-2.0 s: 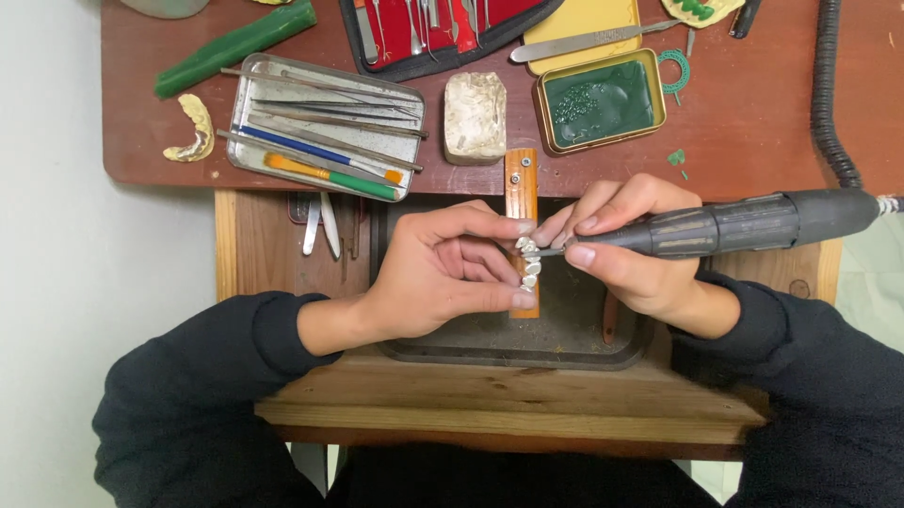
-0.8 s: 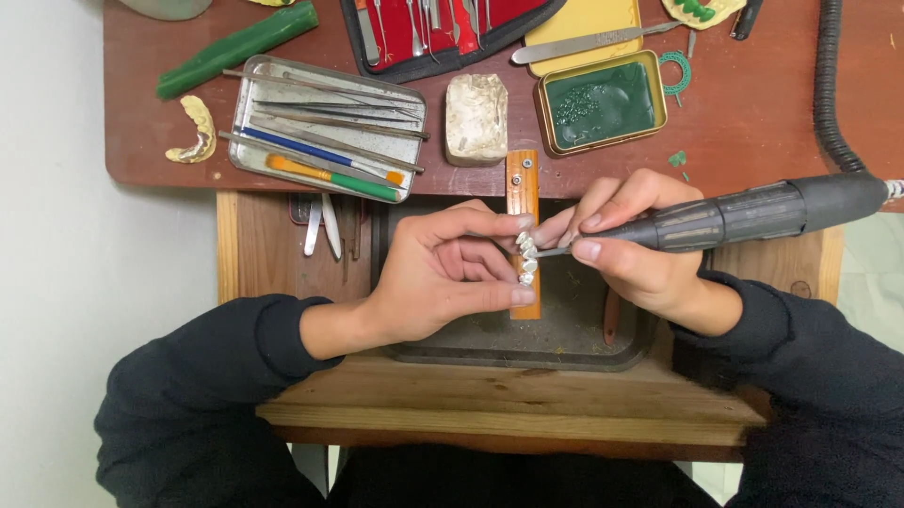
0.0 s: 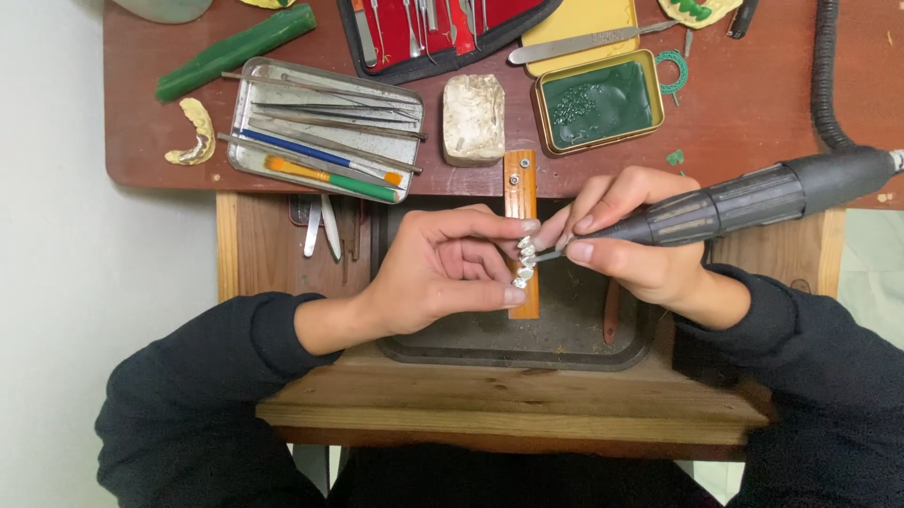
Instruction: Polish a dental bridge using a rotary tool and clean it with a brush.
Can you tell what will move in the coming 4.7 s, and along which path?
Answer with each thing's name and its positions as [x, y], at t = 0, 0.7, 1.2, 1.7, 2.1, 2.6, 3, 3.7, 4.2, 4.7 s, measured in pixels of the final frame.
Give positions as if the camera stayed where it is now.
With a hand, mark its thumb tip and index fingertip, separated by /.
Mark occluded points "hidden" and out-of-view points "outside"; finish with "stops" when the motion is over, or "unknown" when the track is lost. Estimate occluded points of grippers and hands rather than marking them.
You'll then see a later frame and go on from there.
dark gray rotary tool: [734, 203] [719, 174] [714, 165] [721, 172] [726, 172] [727, 173] [723, 170] [722, 192] [722, 199] [718, 199]
left hand: [506, 302]/[528, 232] [516, 307]/[530, 240] [517, 313]/[533, 248] [517, 310]/[532, 248] [521, 309]/[531, 240] [519, 307]/[530, 237] [516, 295]/[524, 235] [517, 293]/[522, 239] [515, 283]/[516, 236] [517, 278]/[518, 231]
right hand: [578, 253]/[600, 233] [564, 254]/[579, 236] [558, 262]/[574, 240] [556, 259]/[572, 237] [568, 256]/[586, 235] [573, 252]/[588, 234] [588, 244]/[597, 227] [579, 258]/[591, 235] [578, 257]/[590, 234] [578, 248]/[590, 225]

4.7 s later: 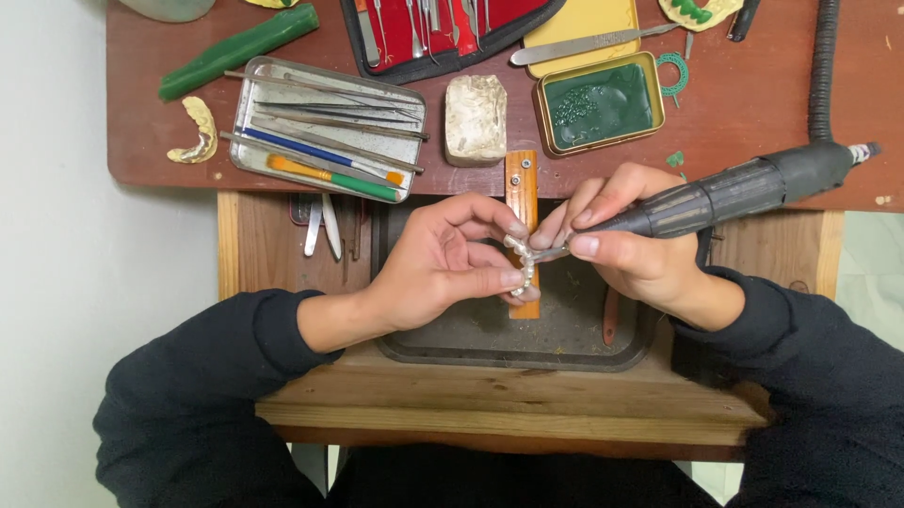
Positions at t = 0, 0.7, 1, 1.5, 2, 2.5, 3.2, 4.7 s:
silver dental bridge: [525, 261] [528, 269] [529, 271] [528, 274] [527, 270] [526, 269] [530, 269] [524, 288]
left hand: [517, 276]/[518, 229] [520, 287]/[527, 242] [521, 288]/[529, 249] [521, 292]/[527, 252] [520, 290]/[525, 246] [521, 291]/[524, 243] [521, 290]/[525, 244] [525, 284]/[520, 279]
right hand: [578, 246]/[591, 224] [583, 253]/[593, 233] [588, 260]/[594, 241] [580, 265]/[592, 244] [575, 266]/[590, 247] [579, 249]/[589, 232] [576, 248]/[588, 232] [581, 264]/[592, 245]

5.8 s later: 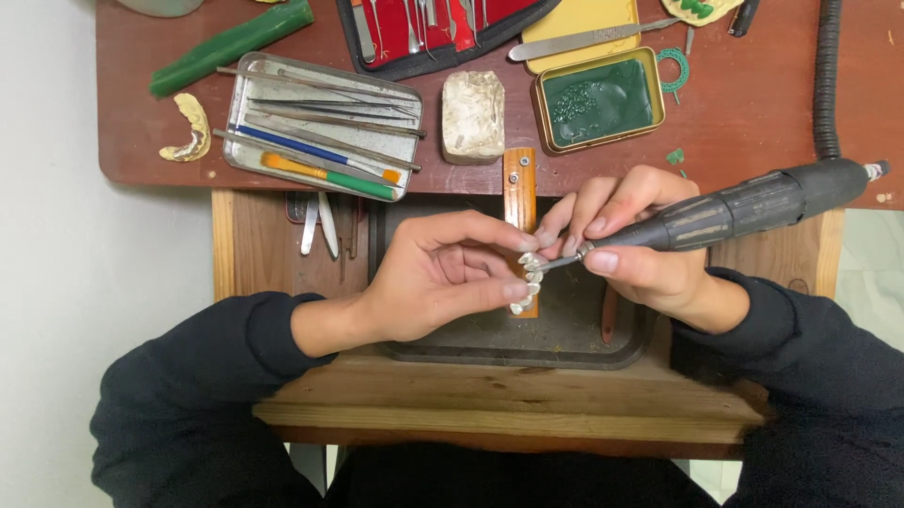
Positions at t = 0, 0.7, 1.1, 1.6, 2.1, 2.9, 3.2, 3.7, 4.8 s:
dark gray rotary tool: [732, 210] [726, 205] [721, 200] [718, 186] [713, 188] [714, 195] [712, 195] [709, 192] [729, 223]
left hand: [510, 298]/[523, 246] [509, 324]/[525, 245] [509, 328]/[525, 248] [509, 319]/[536, 245] [505, 308]/[537, 246] [507, 316]/[539, 249] [508, 317]/[537, 252] [519, 318]/[537, 248] [528, 329]/[527, 246]
right hand: [593, 262]/[608, 233] [578, 258]/[599, 232] [580, 252]/[597, 229] [586, 247]/[600, 229] [582, 247]/[596, 230] [580, 253]/[600, 232] [580, 257]/[598, 235] [574, 256]/[588, 237] [571, 262]/[593, 238]

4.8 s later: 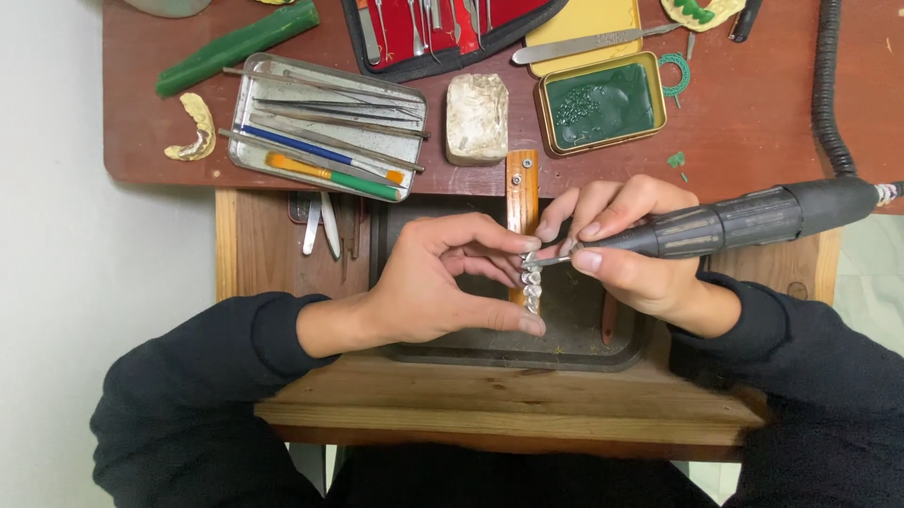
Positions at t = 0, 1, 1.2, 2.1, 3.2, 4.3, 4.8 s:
dark gray rotary tool: [732, 224] [728, 187] [727, 188] [723, 196] [727, 198] [736, 211] [735, 205]
left hand: [530, 329]/[530, 246] [539, 321]/[534, 243] [539, 317]/[542, 253] [544, 314]/[545, 253] [543, 308]/[550, 257] [511, 317]/[522, 234] [508, 318]/[524, 236]
right hand: [574, 262]/[595, 238] [621, 222]/[616, 209] [621, 222]/[620, 206] [613, 231]/[613, 210] [610, 231]/[612, 211] [591, 246]/[610, 226] [591, 241]/[610, 221]

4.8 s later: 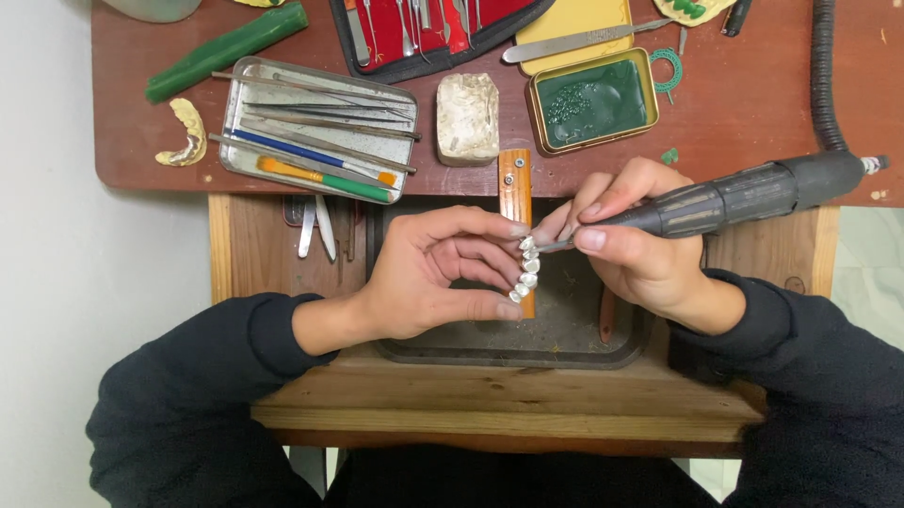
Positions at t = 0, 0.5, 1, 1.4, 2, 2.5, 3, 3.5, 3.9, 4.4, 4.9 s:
silver dental bridge: [528, 270] [531, 278] [531, 273] [531, 273] [529, 268] [529, 267] [528, 270] [531, 271] [527, 270] [527, 275] [518, 287]
dark gray rotary tool: [726, 199] [724, 189] [721, 188] [719, 192] [721, 198] [718, 200] [720, 205] [726, 199] [727, 202] [722, 207] [733, 223]
left hand: [503, 316]/[517, 234] [504, 321]/[521, 244] [497, 313]/[519, 235] [500, 313]/[522, 232] [500, 311]/[516, 231] [502, 311]/[517, 233] [502, 314]/[517, 236] [502, 312]/[517, 234] [499, 306]/[514, 239] [500, 308]/[514, 248] [503, 286]/[508, 250]
right hand: [584, 238]/[602, 217] [591, 237]/[605, 218] [591, 237]/[605, 218] [591, 235]/[606, 216] [586, 242]/[600, 224] [583, 238]/[600, 219] [580, 240]/[597, 220] [587, 232]/[609, 213] [590, 246]/[606, 225] [581, 262]/[597, 239] [583, 260]/[602, 238]

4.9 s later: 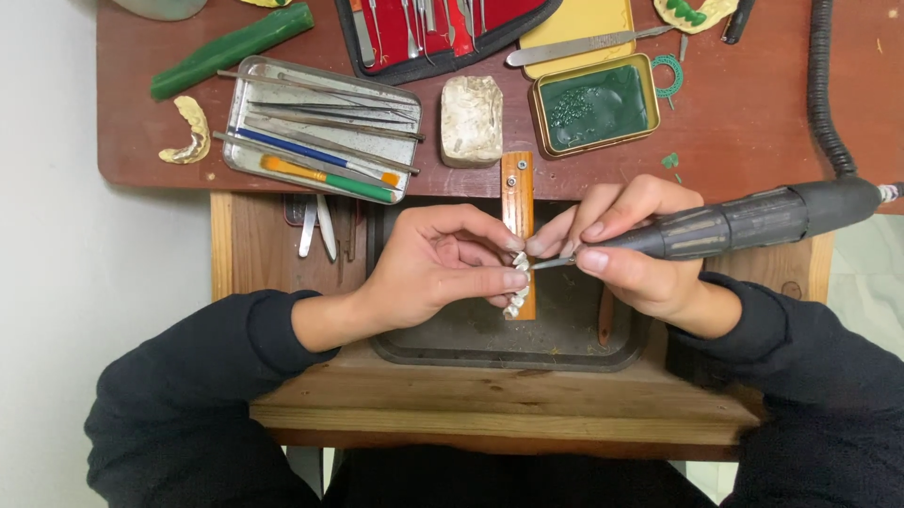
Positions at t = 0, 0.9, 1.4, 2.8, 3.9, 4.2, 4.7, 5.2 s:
silver dental bridge: [521, 286] [525, 280] [526, 279] [514, 305] [515, 309] stops
dark gray rotary tool: [734, 224] [711, 222] [709, 222] [706, 185] [684, 175] stops
left hand: [506, 285]/[511, 251] [507, 280]/[501, 249] [508, 280]/[501, 249] [518, 296]/[523, 272] [520, 303]/[524, 278] [520, 303]/[524, 280] stops
right hand: [586, 260]/[605, 239] [571, 252]/[590, 231] [566, 251]/[586, 227] [563, 268]/[576, 249] [564, 265]/[573, 244] [562, 270]/[572, 249] [558, 274]/[570, 255] [560, 275]/[571, 258]

